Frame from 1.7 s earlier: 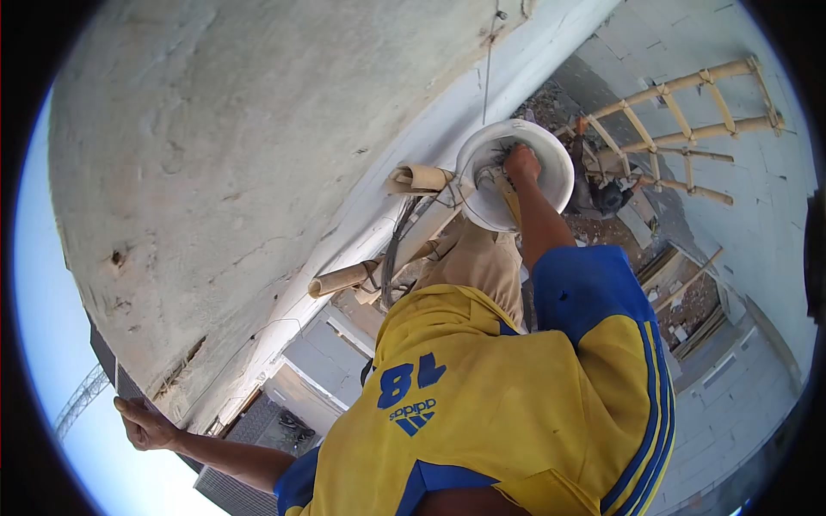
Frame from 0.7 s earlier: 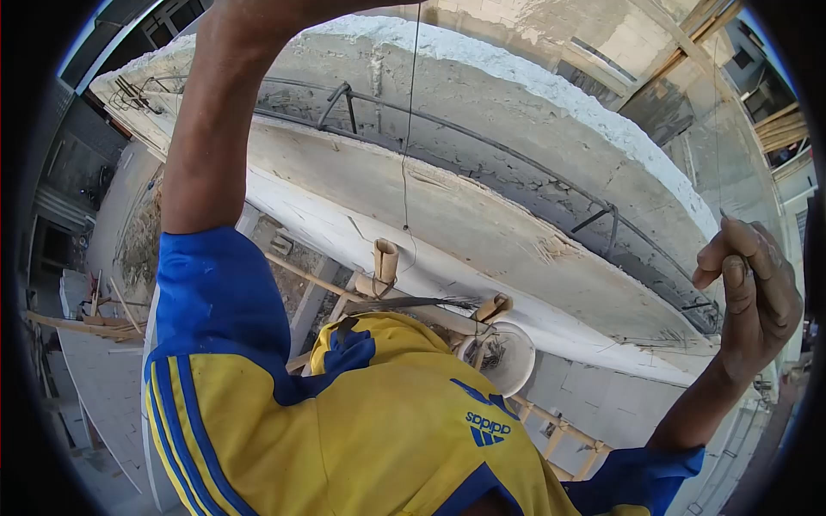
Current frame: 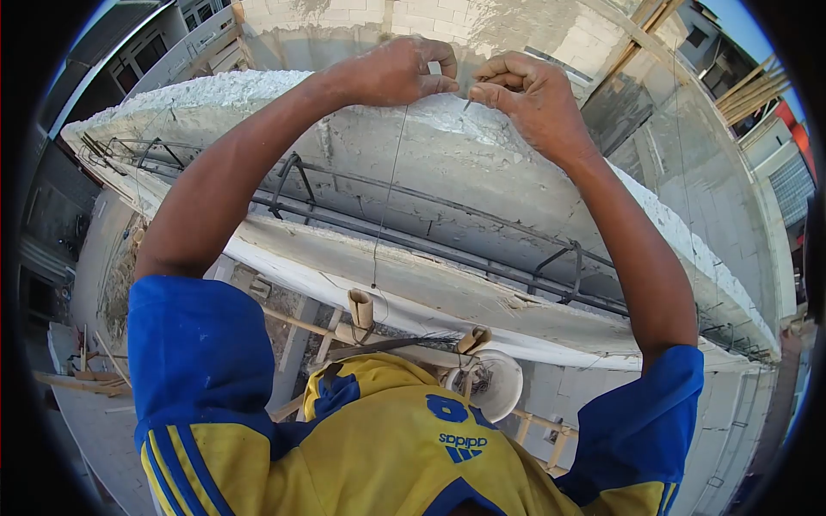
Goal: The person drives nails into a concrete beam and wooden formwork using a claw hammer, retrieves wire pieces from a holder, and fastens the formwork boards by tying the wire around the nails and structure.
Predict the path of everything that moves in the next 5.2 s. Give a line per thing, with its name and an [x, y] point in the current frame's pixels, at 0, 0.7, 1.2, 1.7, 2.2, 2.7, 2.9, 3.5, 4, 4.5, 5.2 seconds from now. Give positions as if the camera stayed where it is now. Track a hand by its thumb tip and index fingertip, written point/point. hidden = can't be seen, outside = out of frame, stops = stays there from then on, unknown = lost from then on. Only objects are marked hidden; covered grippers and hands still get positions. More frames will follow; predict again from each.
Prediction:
claw hammer with wooden handle: [469, 382] [469, 382] [469, 382] [469, 382] [475, 388] [626, 454] [699, 275] [586, 92] [550, 125] [607, 87] [613, 77]
thin tie wire: [392, 174] [391, 183] [288, 182] [362, 187] [386, 187] [401, 189] [407, 190] stops
left hand: [457, 84]/[448, 72] [465, 104]/[458, 100] [438, 86]/[433, 75] [462, 104]/[453, 99] [467, 104]/[456, 100] [467, 110]/[458, 106] [465, 112]/[460, 107] stops
right hand: [477, 85]/[480, 73] [475, 89]/[473, 81] [607, 265]/[606, 233] [482, 385]/[482, 388] [463, 391]/[470, 391] [612, 484]/[615, 434] [695, 327]/[708, 224] [575, 101]/[574, 37] [577, 94]/[581, 33] [581, 111]/[589, 44] [582, 99]/[589, 47]

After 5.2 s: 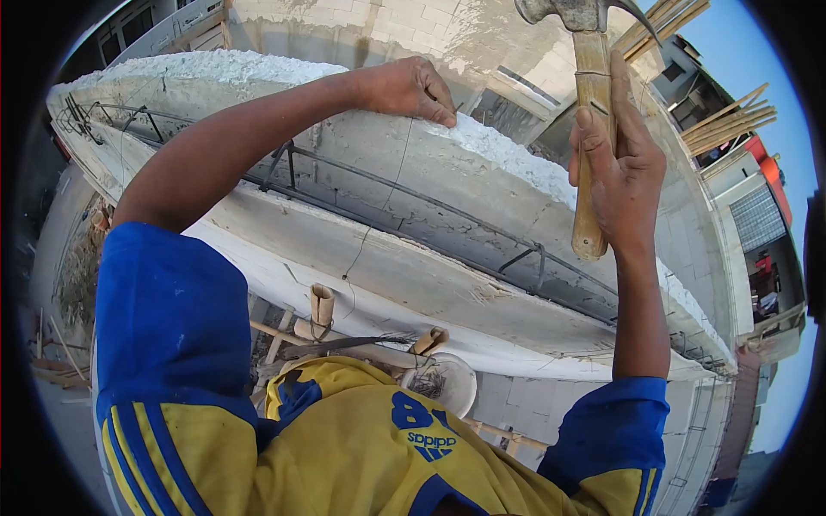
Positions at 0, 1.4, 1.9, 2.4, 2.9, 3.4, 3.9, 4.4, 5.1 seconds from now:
claw hammer with wooden handle: [594, 106] [642, 374] [608, 436] [458, 433] [419, 399] stops
thin tie wire: [391, 190] [360, 188] [355, 197] [258, 175] [271, 201] [306, 235] [293, 238] [271, 227] [362, 187]
left hand: [451, 124]/[450, 116] [459, 109]/[439, 109] [467, 105]/[443, 94] [423, 68]/[420, 45] [441, 62]/[438, 47] [467, 96]/[448, 87] [442, 62]/[421, 69] [438, 64]/[430, 58] [472, 75]/[449, 76]
right hand: [566, 120]/[576, 79] [625, 397]/[629, 368] [590, 449]/[604, 428] [451, 420]/[450, 418] [424, 391]/[419, 393] [438, 388]/[436, 392] [435, 380]/[433, 382] [444, 392]/[443, 388] [511, 106]/[515, 97]

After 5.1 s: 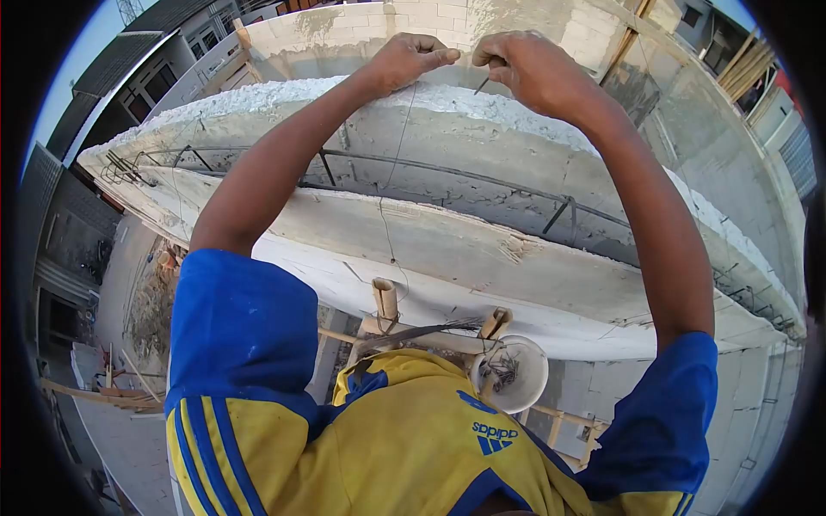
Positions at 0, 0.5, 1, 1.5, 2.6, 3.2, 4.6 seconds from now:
claw hammer with wooden handle: [488, 383] [488, 383] [488, 383] [487, 387] [566, 85] [545, 53] [514, 91]
thin tie wire: [391, 174] [399, 166] [402, 166] [343, 191] [409, 174] stops
dark steel nail: [483, 84] [449, 83] [451, 79] hidden [451, 80] [451, 78] [448, 88]
left hand: [460, 51]/[445, 58] [448, 81]/[448, 77] [450, 90]/[445, 88] [456, 97]/[458, 95] [451, 92]/[444, 89] [449, 95]/[448, 91] [432, 43]/[438, 35]
right hand: [494, 66]/[496, 57] [459, 59]/[452, 43] [530, 111]/[521, 63] [494, 378]/[497, 381] [571, 136]/[583, 82] [531, 78]/[540, 26] [522, 113]/[523, 87]

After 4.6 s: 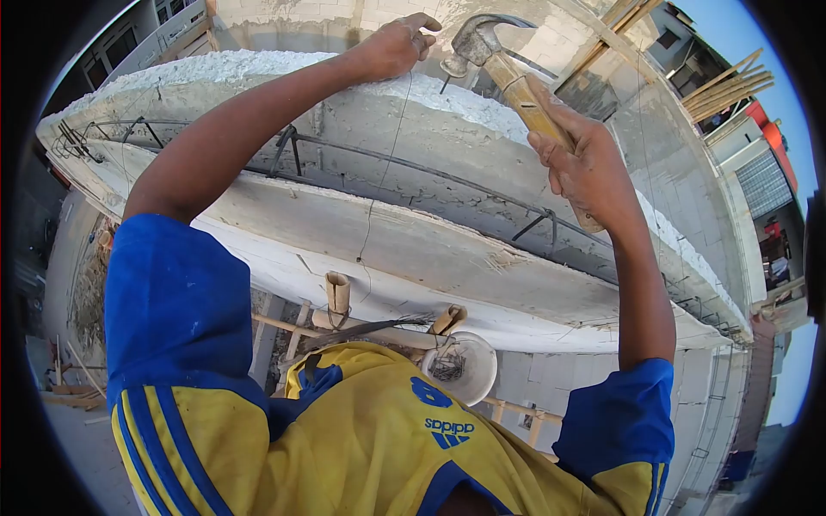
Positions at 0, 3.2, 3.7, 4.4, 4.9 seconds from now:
claw hammer with wooden handle: [523, 103] [459, 372] stops
thin tie wire: [387, 164] hidden [397, 155] [401, 176] [410, 178]

